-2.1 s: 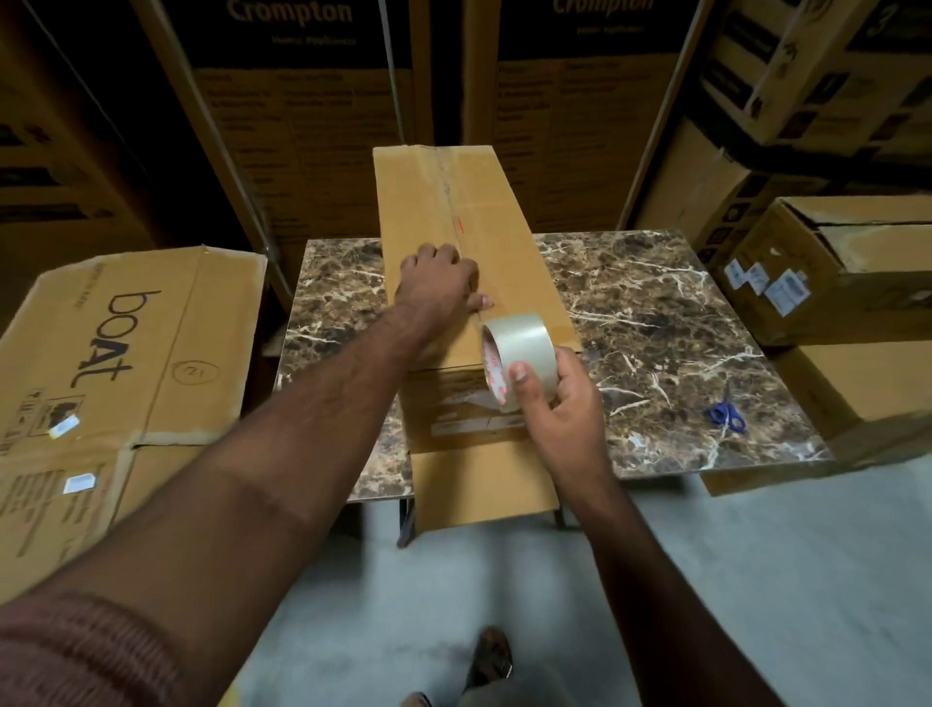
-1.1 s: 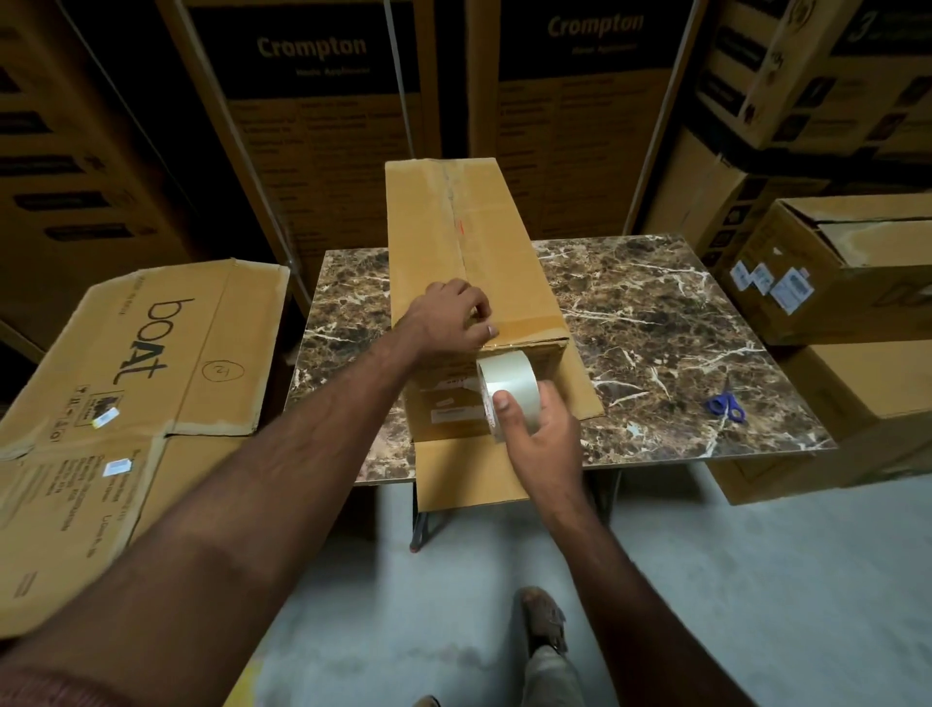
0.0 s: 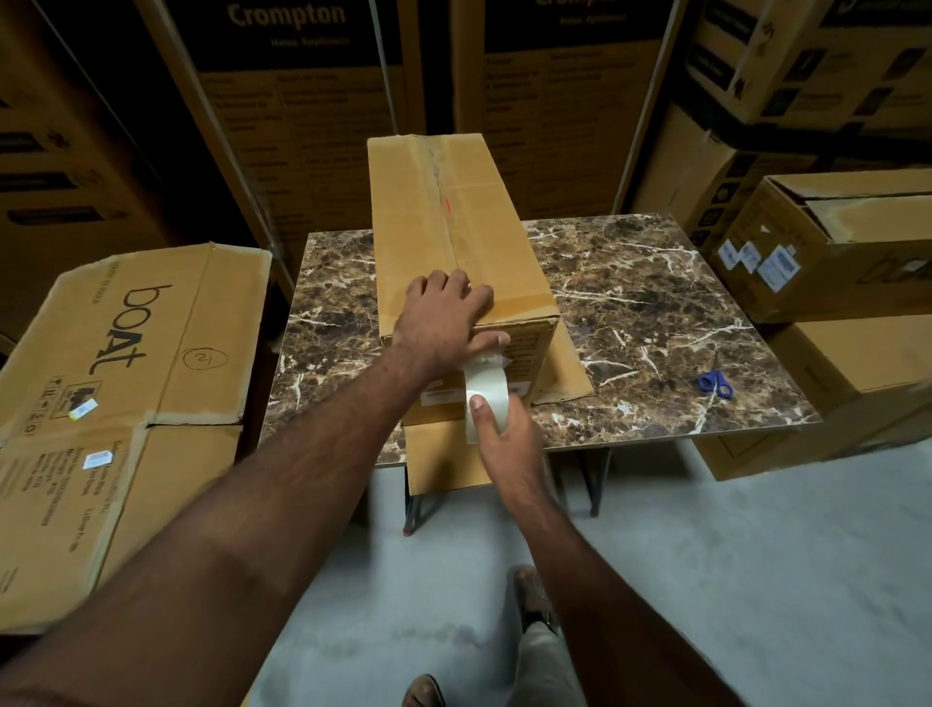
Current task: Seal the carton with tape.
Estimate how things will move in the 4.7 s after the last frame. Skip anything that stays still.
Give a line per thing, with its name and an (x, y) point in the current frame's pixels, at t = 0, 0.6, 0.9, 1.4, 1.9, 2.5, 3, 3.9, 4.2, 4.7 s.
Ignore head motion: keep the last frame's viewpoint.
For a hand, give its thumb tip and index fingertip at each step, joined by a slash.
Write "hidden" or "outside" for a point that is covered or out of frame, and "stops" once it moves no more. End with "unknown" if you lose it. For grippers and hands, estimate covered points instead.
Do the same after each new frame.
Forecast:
long brown cardboard carton: (463, 284) (462, 286) (462, 286) (459, 273) (462, 266) (459, 262) stops
roll of clear tape: (486, 395) (481, 397) (476, 395) (478, 382) (481, 373) (481, 374) (433, 380) (433, 380) (433, 380) (508, 352)
small blue-handled scissors: (714, 379) (714, 379) (714, 379) (714, 379) (714, 379) (714, 379) (714, 379) (666, 369) (624, 354) (578, 333)
left hand: (506, 334)/(483, 293) (480, 356)/(484, 281) (477, 338)/(484, 285) (503, 308)/(480, 288) (480, 326)/(479, 265) (489, 316)/(470, 269) (644, 390)/(630, 392) (651, 379)/(640, 376) (622, 325)/(620, 343) (531, 290)/(532, 321)
right hand: (475, 396)/(481, 397) (471, 392)/(479, 390) (465, 394)/(471, 395) (464, 375)/(472, 374) (465, 365)/(471, 367) (494, 359)/(499, 355) (677, 372)/(687, 363) (681, 384)/(679, 375) (633, 356)/(614, 340) (599, 344)/(583, 336)

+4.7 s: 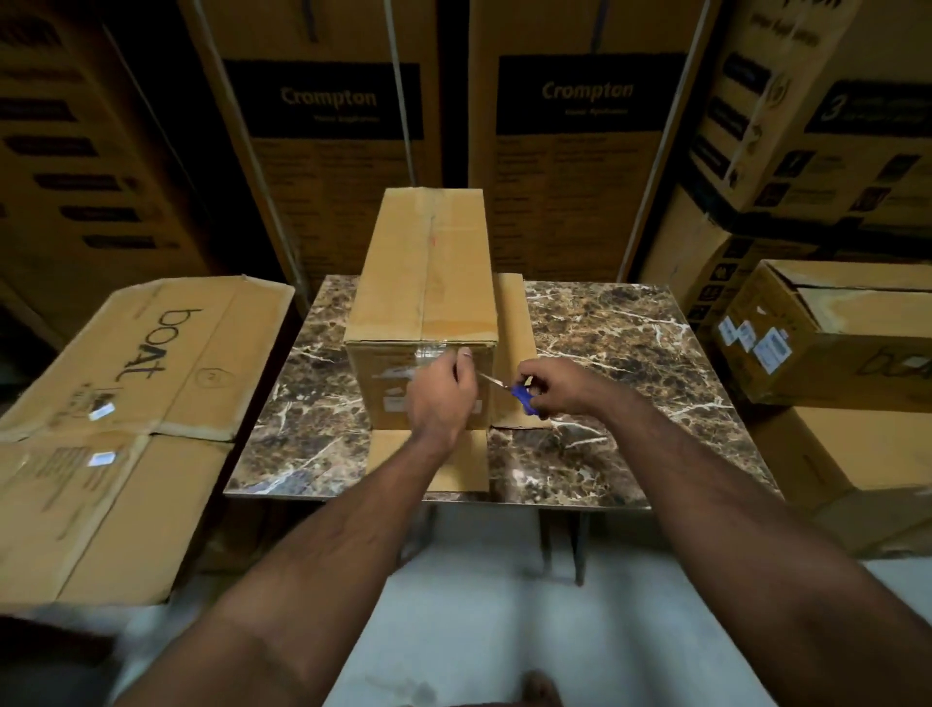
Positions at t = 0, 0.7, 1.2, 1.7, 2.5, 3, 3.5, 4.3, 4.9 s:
roll of clear tape: (469, 399) (435, 413) (436, 413) (438, 416) (436, 417) (427, 417) (426, 425) (445, 457) (458, 453)
small blue-handled scissors: (514, 391) (474, 392) (457, 382) (449, 386) (447, 389) (442, 393) (421, 388) (426, 400) (447, 405)
left hand: (463, 348)/(465, 376) (406, 381)/(403, 383) (404, 377)/(403, 379) (406, 380)/(409, 383) (403, 381)/(408, 387) (399, 377)/(404, 384) (397, 383)/(399, 393) (425, 419)/(428, 420) (433, 420)/(438, 423)
right hand: (534, 404)/(520, 395) (489, 398)/(478, 397) (471, 391)/(462, 391) (462, 392)/(449, 393) (463, 398)/(450, 396) (450, 404)/(443, 401) (433, 395)/(428, 393) (428, 417)/(429, 394) (433, 419)/(449, 404)

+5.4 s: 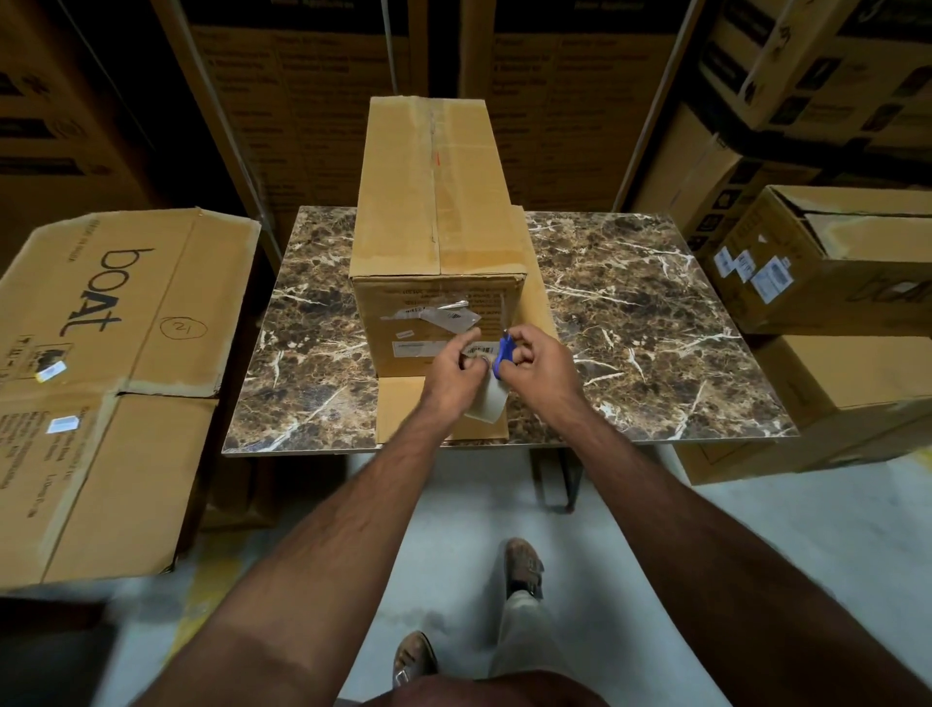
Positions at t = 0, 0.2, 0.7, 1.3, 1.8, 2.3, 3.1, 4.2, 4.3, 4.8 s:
long brown cardboard carton: (438, 251) (438, 251) (438, 251) (439, 242) (439, 248) (439, 259) (459, 258) (393, 285) (398, 277) (409, 268)
roll of clear tape: (488, 395) (496, 377) (488, 341) (370, 247) (378, 276) (386, 285) (418, 330) (473, 309) (476, 298) (525, 234)
small blue-handled scissors: (505, 344) (534, 319) (548, 236) (364, 189) (382, 228) (381, 235) hidden (480, 255) (475, 243) (504, 175)
left hand: (480, 361)/(474, 329) (482, 349)/(495, 336) (474, 262)/(497, 279) (384, 184)/(389, 214) (386, 231)/(395, 243) (382, 227)/(400, 245) (412, 267)/(424, 282) (481, 243)/(491, 269) (472, 240)/(492, 256) (490, 167)/(515, 169)
right hand: (498, 366)/(498, 345) (520, 338)/(528, 314) (546, 262)/(554, 224) (441, 265)/(452, 243) (452, 331)/(462, 260) (451, 307)/(446, 254) (502, 237)/(521, 248) (520, 308)/(536, 225) (520, 294)/(538, 213) (591, 200)/(593, 200)

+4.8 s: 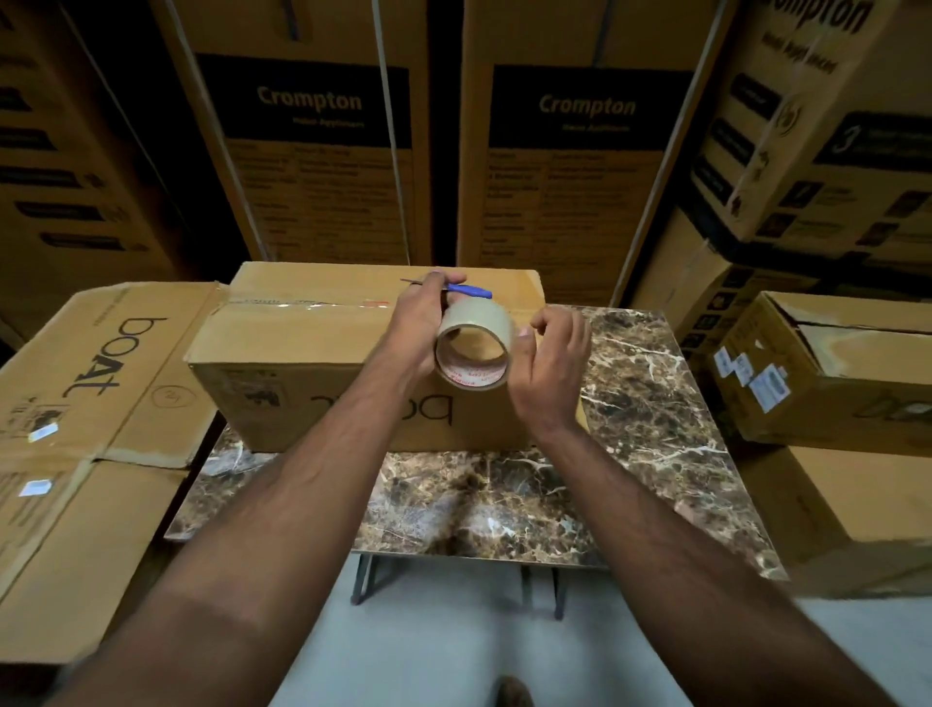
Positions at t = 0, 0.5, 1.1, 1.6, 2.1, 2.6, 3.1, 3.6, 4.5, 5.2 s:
long brown cardboard carton: (379, 357) (373, 351) (373, 351) (373, 351) (373, 351) (373, 351) (373, 351) (373, 351) (373, 351) (368, 341)
roll of clear tape: (475, 344) (511, 303) (537, 297) (567, 286) (557, 286) (566, 304) (565, 300) (558, 301) (563, 311) (564, 281)
small blue-handled scissors: (456, 289) hidden hidden hidden (502, 257) hidden hidden hidden hidden hidden
left hand: (443, 280)/(467, 284) (471, 250)/(490, 247) (532, 248)/(534, 255) (562, 233)/(555, 239) (553, 222)/(544, 234) (544, 242)/(538, 252) (544, 254)/(533, 263) (545, 253)/(534, 261) (528, 277)/(518, 278) (540, 270)/(534, 266)
right hand: (529, 325)/(534, 323) (495, 339)/(508, 340) (535, 313)/(539, 315) (561, 325)/(575, 301) (550, 316)/(562, 296) (566, 284)/(566, 269) (570, 263)/(562, 255) (564, 263)/(555, 260) (569, 270)/(561, 267) (554, 296)/(557, 282)

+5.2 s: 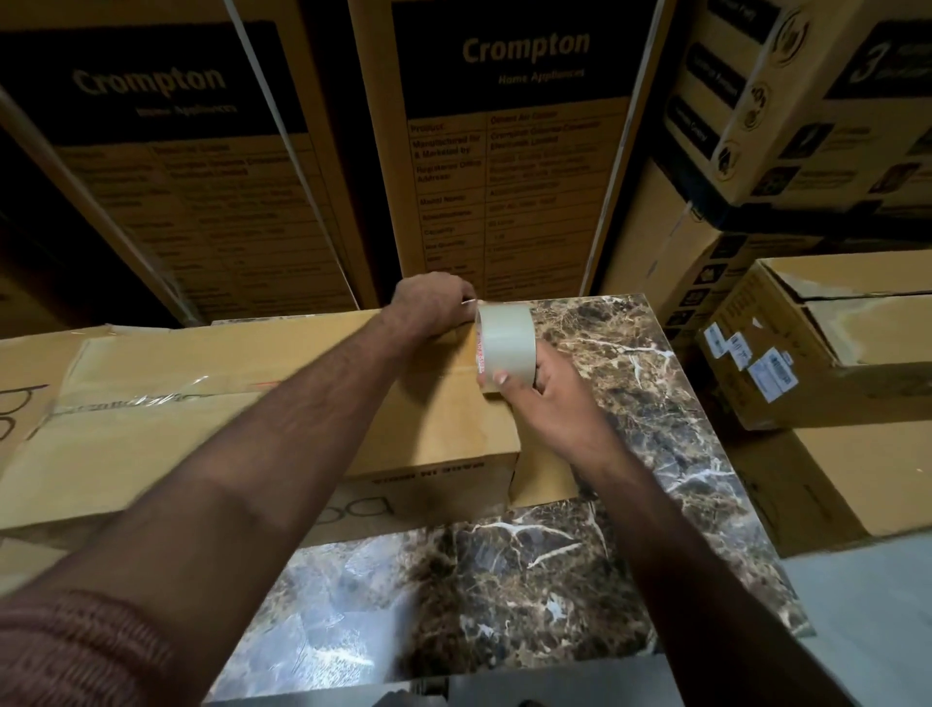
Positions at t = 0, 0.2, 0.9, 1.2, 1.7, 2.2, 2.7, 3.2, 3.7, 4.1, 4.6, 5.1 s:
roll of clear tape: (507, 346) (510, 413) (526, 424) (535, 443) (536, 519) (535, 545) (524, 586) (516, 556) (515, 551) (509, 593) (498, 648) (523, 598)
small blue-handled scissors: hidden hidden hidden hidden hidden hidden hidden hidden hidden (447, 485) (511, 542) (608, 517)
left hand: (481, 307)/(474, 297) (488, 310)/(475, 301) (500, 352)/(483, 329) (500, 359)/(478, 330) (506, 399)/(490, 354) (519, 449)/(502, 366) (521, 460)/(515, 406) (515, 489)/(511, 396) (518, 484)/(517, 397) (499, 388)/(542, 418) (521, 421)/(552, 524) (520, 520)/(486, 532)
right hand: (495, 371)/(498, 345) (504, 401)/(501, 383) (510, 432)/(511, 416) (521, 449)/(527, 437) (529, 519)/(528, 502) (530, 532)/(535, 538) (522, 575)/(525, 580) (513, 548)/(512, 553) (512, 537)/(512, 539) (545, 530)/(534, 501) (509, 581)/(488, 540) (638, 542)/(608, 522)

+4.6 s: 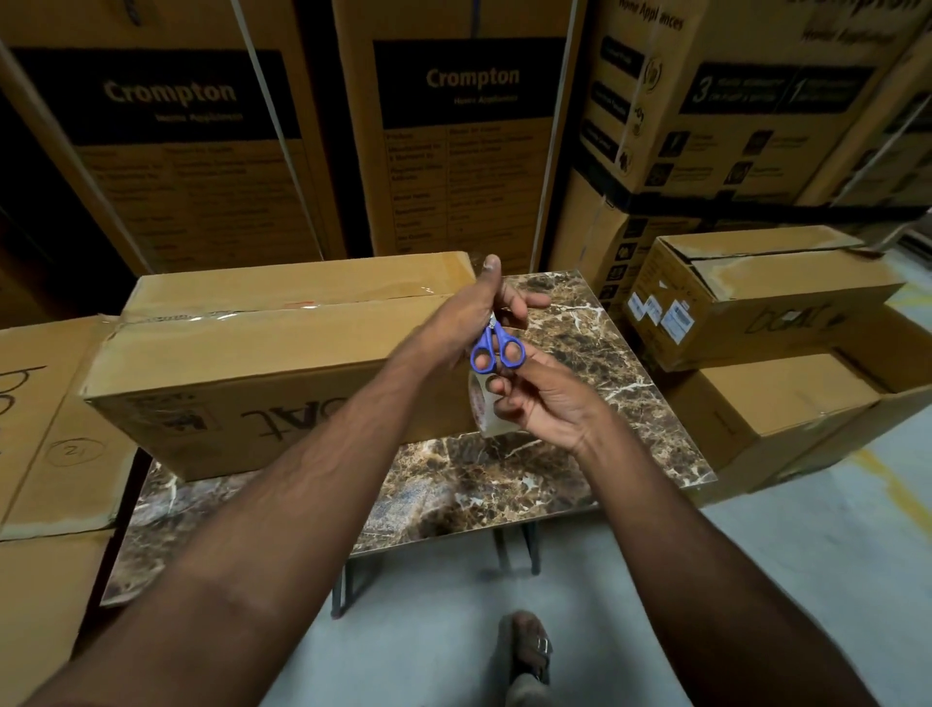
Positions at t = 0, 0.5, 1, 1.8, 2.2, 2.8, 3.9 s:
roll of clear tape: (492, 405) (505, 399) (513, 406) (507, 411) (507, 408) (494, 432) (468, 361)
small blue-handled scissors: (495, 338) (558, 365) (547, 367) (528, 373) (530, 374) (554, 363) (459, 300)
left hand: (495, 261)/(519, 323) (498, 363)/(474, 392) (498, 371)/(488, 388) (494, 374)/(478, 384) (486, 376)/(473, 378) (477, 398)/(477, 397) (448, 307)/(455, 310)
right hand: (496, 355)/(480, 342) (579, 377)/(558, 371) (562, 372)/(542, 377) (544, 376)/(526, 382) (546, 374)/(526, 376) (565, 374)/(558, 370) (469, 323)/(454, 297)

